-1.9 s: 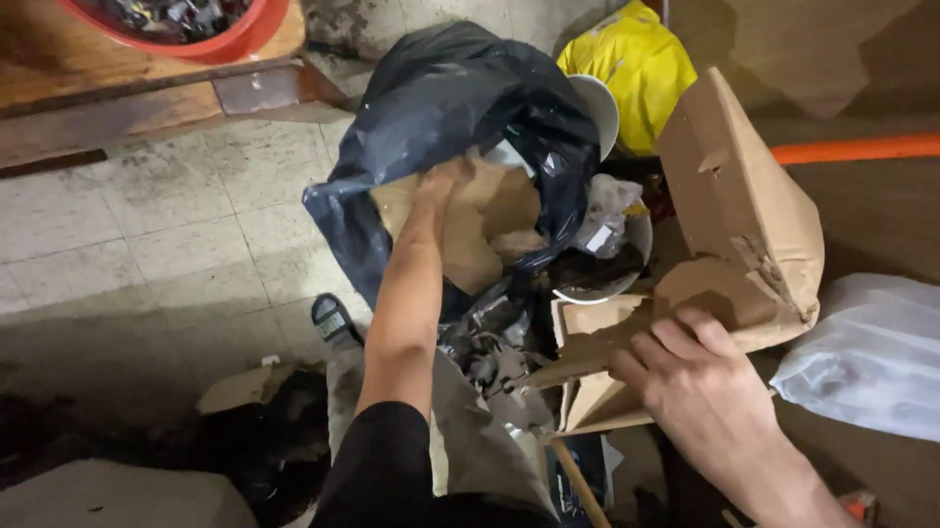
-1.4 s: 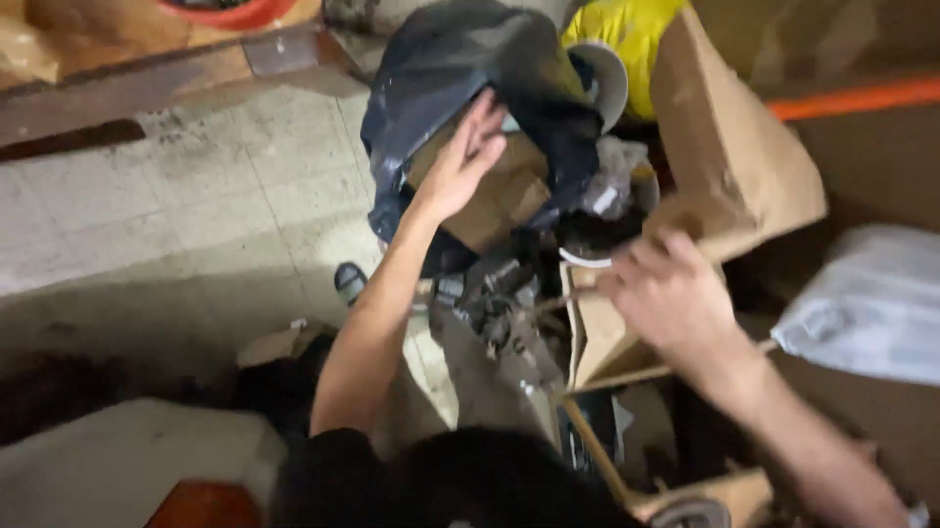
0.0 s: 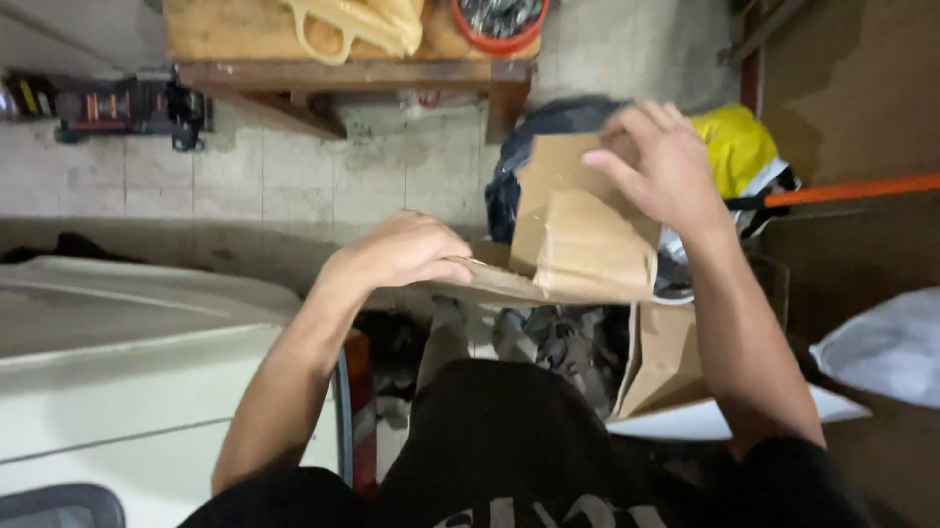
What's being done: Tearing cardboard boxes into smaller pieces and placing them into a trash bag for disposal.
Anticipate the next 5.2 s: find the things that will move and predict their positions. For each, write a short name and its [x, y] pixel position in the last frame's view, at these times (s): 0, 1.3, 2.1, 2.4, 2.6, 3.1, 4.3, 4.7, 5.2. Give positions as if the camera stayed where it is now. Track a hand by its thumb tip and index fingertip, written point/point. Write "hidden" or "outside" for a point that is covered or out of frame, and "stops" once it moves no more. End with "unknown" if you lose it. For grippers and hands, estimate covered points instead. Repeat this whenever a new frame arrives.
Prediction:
large torn cardboard box section: [573, 242] [431, 241] [450, 225] [430, 227] [433, 243] [493, 238] [495, 261] [478, 265] [489, 267]
left hand: [469, 281]/[458, 277] [447, 284]/[454, 238] [444, 241]/[441, 264] [432, 229]/[442, 247] [456, 225]/[467, 207] [521, 294]/[505, 280] [523, 304]/[504, 292] [500, 306]/[485, 296] [518, 339]/[497, 321]
right hand: [584, 157]/[602, 140] [468, 267]/[486, 256] [503, 263]/[520, 259] [522, 267]/[528, 263] [520, 264]/[529, 257] [564, 249]/[577, 236] [507, 282]/[530, 283] [489, 275]/[510, 278] [493, 278]/[513, 289]

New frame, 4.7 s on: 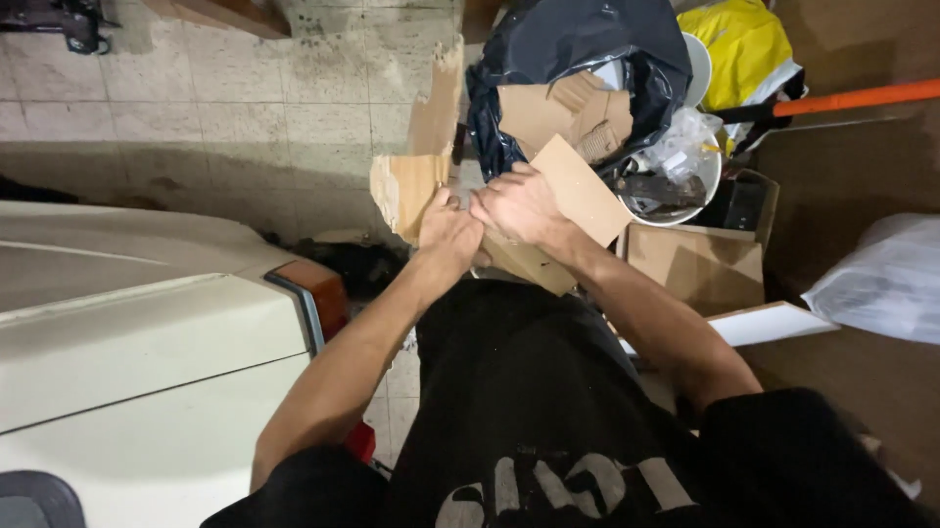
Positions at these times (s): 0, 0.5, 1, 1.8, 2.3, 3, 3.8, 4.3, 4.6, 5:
large torn cardboard box section: [463, 198] [476, 200] [435, 194] [366, 167] [408, 136] [411, 147] [437, 178] [453, 210] [444, 209] [456, 216]
small square cardboard flap: hidden hidden [614, 216] [558, 205] [581, 125] [584, 115] stops
left hand: [489, 244]/[472, 233] [509, 281]/[485, 260] [474, 264]/[459, 259] [393, 200]/[364, 167] [435, 179]/[416, 151] [457, 178]/[436, 165] [446, 240]/[442, 216] [470, 230]/[444, 234] [455, 236]/[449, 225] [483, 239]/[479, 228]
right hand: [476, 209]/[499, 212] [481, 213]/[503, 225] [624, 168]/[640, 175] [611, 197]/[613, 201] [619, 132]/[624, 139] [515, 167]/[519, 144] [541, 146]/[546, 148] [460, 208]/[464, 192] [457, 192]/[471, 182] [479, 164]/[506, 164]

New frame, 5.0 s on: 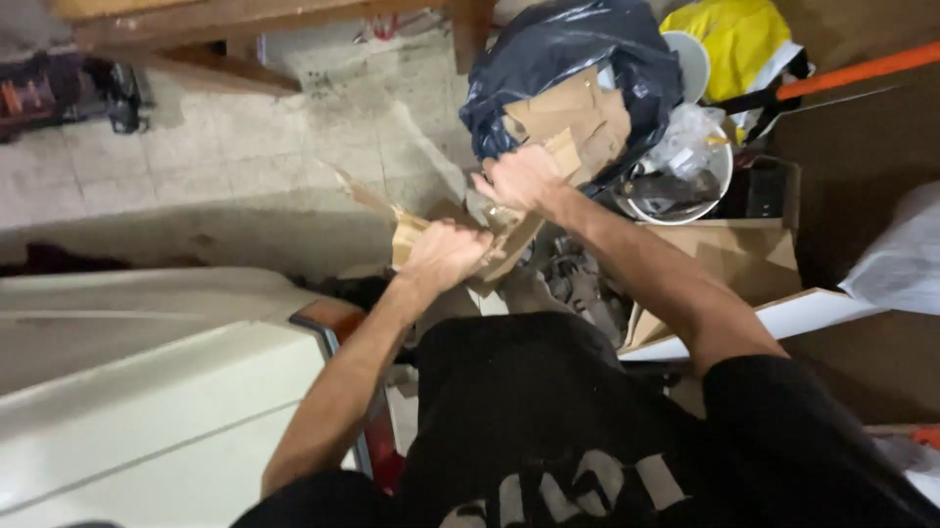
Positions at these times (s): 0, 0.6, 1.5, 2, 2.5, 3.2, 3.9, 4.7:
large torn cardboard box section: [455, 235] [429, 205] [393, 291] [409, 213] [427, 181] [410, 207] [339, 205] [350, 234]
creased cardboard piece: hidden [580, 179] [614, 135] [595, 168] [580, 114] [567, 105] stops
left hand: [485, 254]/[481, 244] [510, 301]/[511, 300] [412, 377]/[407, 395] [432, 238]/[431, 235] [465, 212]/[452, 193] [412, 241]/[408, 238] [338, 235]/[347, 184] [349, 199]/[349, 181]
right hand: [472, 181]/[499, 178] [617, 97]/[615, 116] [694, 86]/[698, 85] [661, 150]/[672, 143] [630, 147]/[621, 158] [516, 199]/[526, 170] [439, 233]/[456, 218] [494, 239]/[512, 228]

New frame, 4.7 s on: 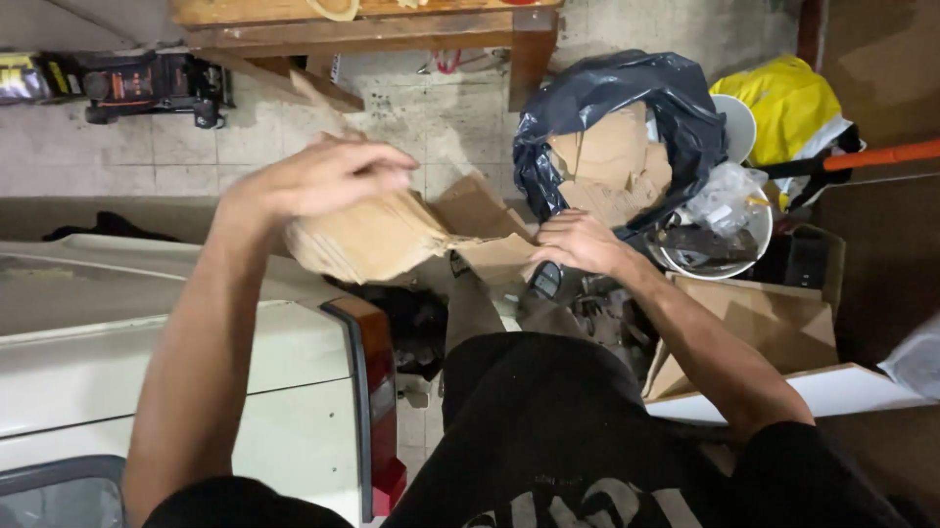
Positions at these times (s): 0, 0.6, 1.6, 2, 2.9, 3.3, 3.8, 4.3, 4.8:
large torn cardboard box section: [397, 235] [490, 228] [478, 161] [478, 190] [493, 252] [498, 252] [501, 221] [442, 209] [427, 228]
left hand: [406, 198]/[406, 185] [370, 193]/[377, 174] [441, 200]/[429, 151] [458, 170]/[431, 182] [540, 152]/[519, 182] [556, 161]/[535, 183] [519, 206]/[498, 221] [453, 169]/[415, 134] [510, 150]/[474, 149]
right hand: [527, 260]/[545, 253] [571, 221]/[577, 206] [586, 149]/[591, 124] [587, 131]/[596, 87] [543, 160]/[555, 182] [548, 222]/[569, 212] [520, 301]/[541, 314] [530, 222]/[557, 219] [547, 231]/[556, 210]

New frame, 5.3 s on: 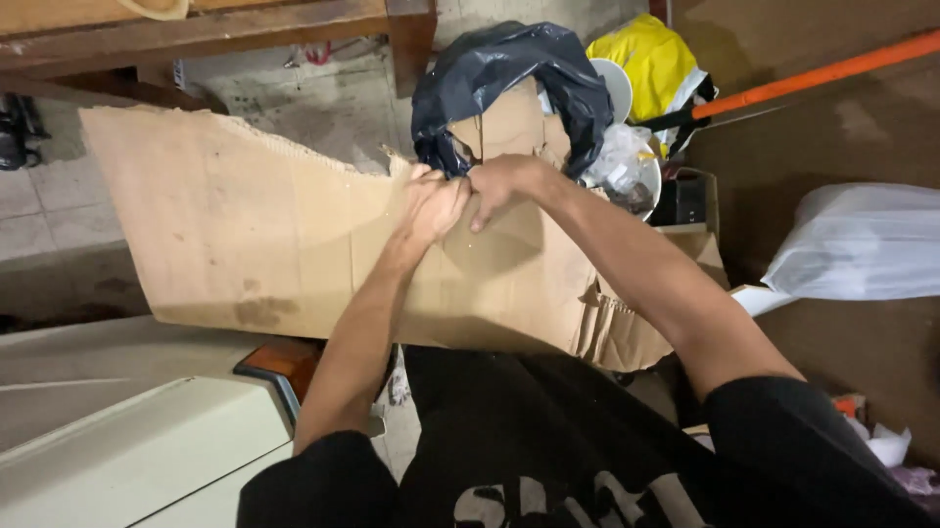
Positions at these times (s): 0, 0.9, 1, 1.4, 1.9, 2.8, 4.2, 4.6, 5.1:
large torn cardboard box section: [360, 242] [308, 224] [319, 205] [398, 140] [368, 189] [425, 196] [331, 294] [360, 253] [440, 154]
wide ragged cardboard piece: hidden hidden hidden hidden hidden hidden [530, 267] [564, 184] [522, 224]
left hand: [469, 189]/[457, 199] [459, 171]/[437, 186] [461, 168]/[449, 178] [523, 294]/[489, 281] [496, 284]/[480, 292] [472, 268]/[459, 259] [383, 241]/[376, 240] [380, 271]/[368, 275] [523, 186]/[490, 123]
right hand: [473, 235]/[475, 210] [578, 300]/[596, 304] [586, 263]/[611, 266] [561, 193]/[592, 195] [460, 268]/[479, 260] [437, 215]/[462, 228] [441, 296]/[449, 294] [577, 125]/[602, 115] [546, 175]/[553, 172]

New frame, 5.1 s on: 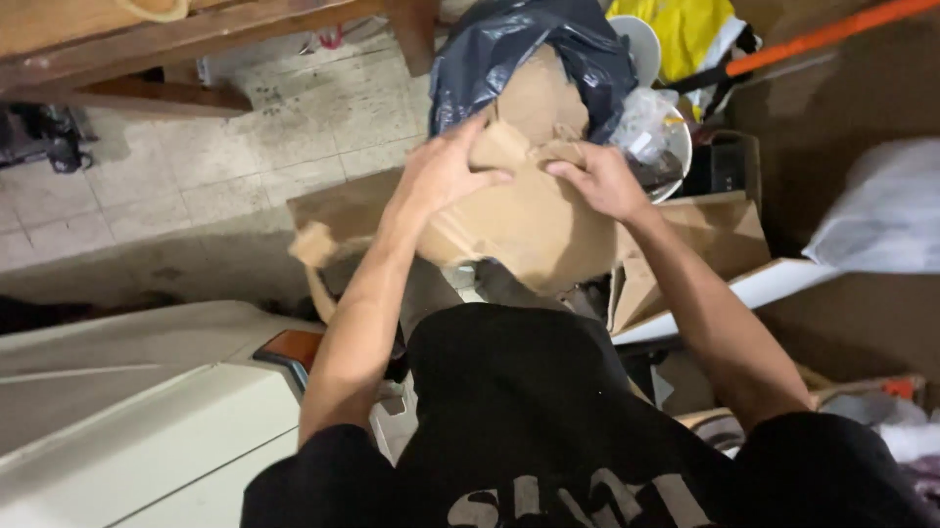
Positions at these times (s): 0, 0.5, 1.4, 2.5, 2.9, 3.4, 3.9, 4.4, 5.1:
black plastic trash bag: [529, 70] [529, 70] [529, 70] [529, 70] [532, 94] [543, 97] stops
large torn cardboard box section: [345, 220] [345, 220] [345, 220] [345, 220] [345, 220] [345, 220] [189, 172] [210, 202] [224, 164]
wide ragged cardboard piece: [521, 213] [513, 248] [585, 219] [529, 158] [532, 141] [542, 145] stops
left hand: [516, 176]/[481, 111] [519, 170]/[486, 177] [405, 161]/[402, 156] [448, 145]/[441, 147] [448, 88]/[445, 122] [429, 127]/[445, 133] [292, 228]/[290, 226] [305, 224]/[306, 232] [321, 165]/[315, 156]
right hand: [542, 162]/[551, 158] [526, 188]/[536, 202] [643, 169]/[648, 163] [568, 142]/[575, 143] [558, 105]/[568, 111] [527, 167]/[532, 159] [392, 195]/[391, 183] [379, 204]/[379, 194] [387, 241]/[365, 199]

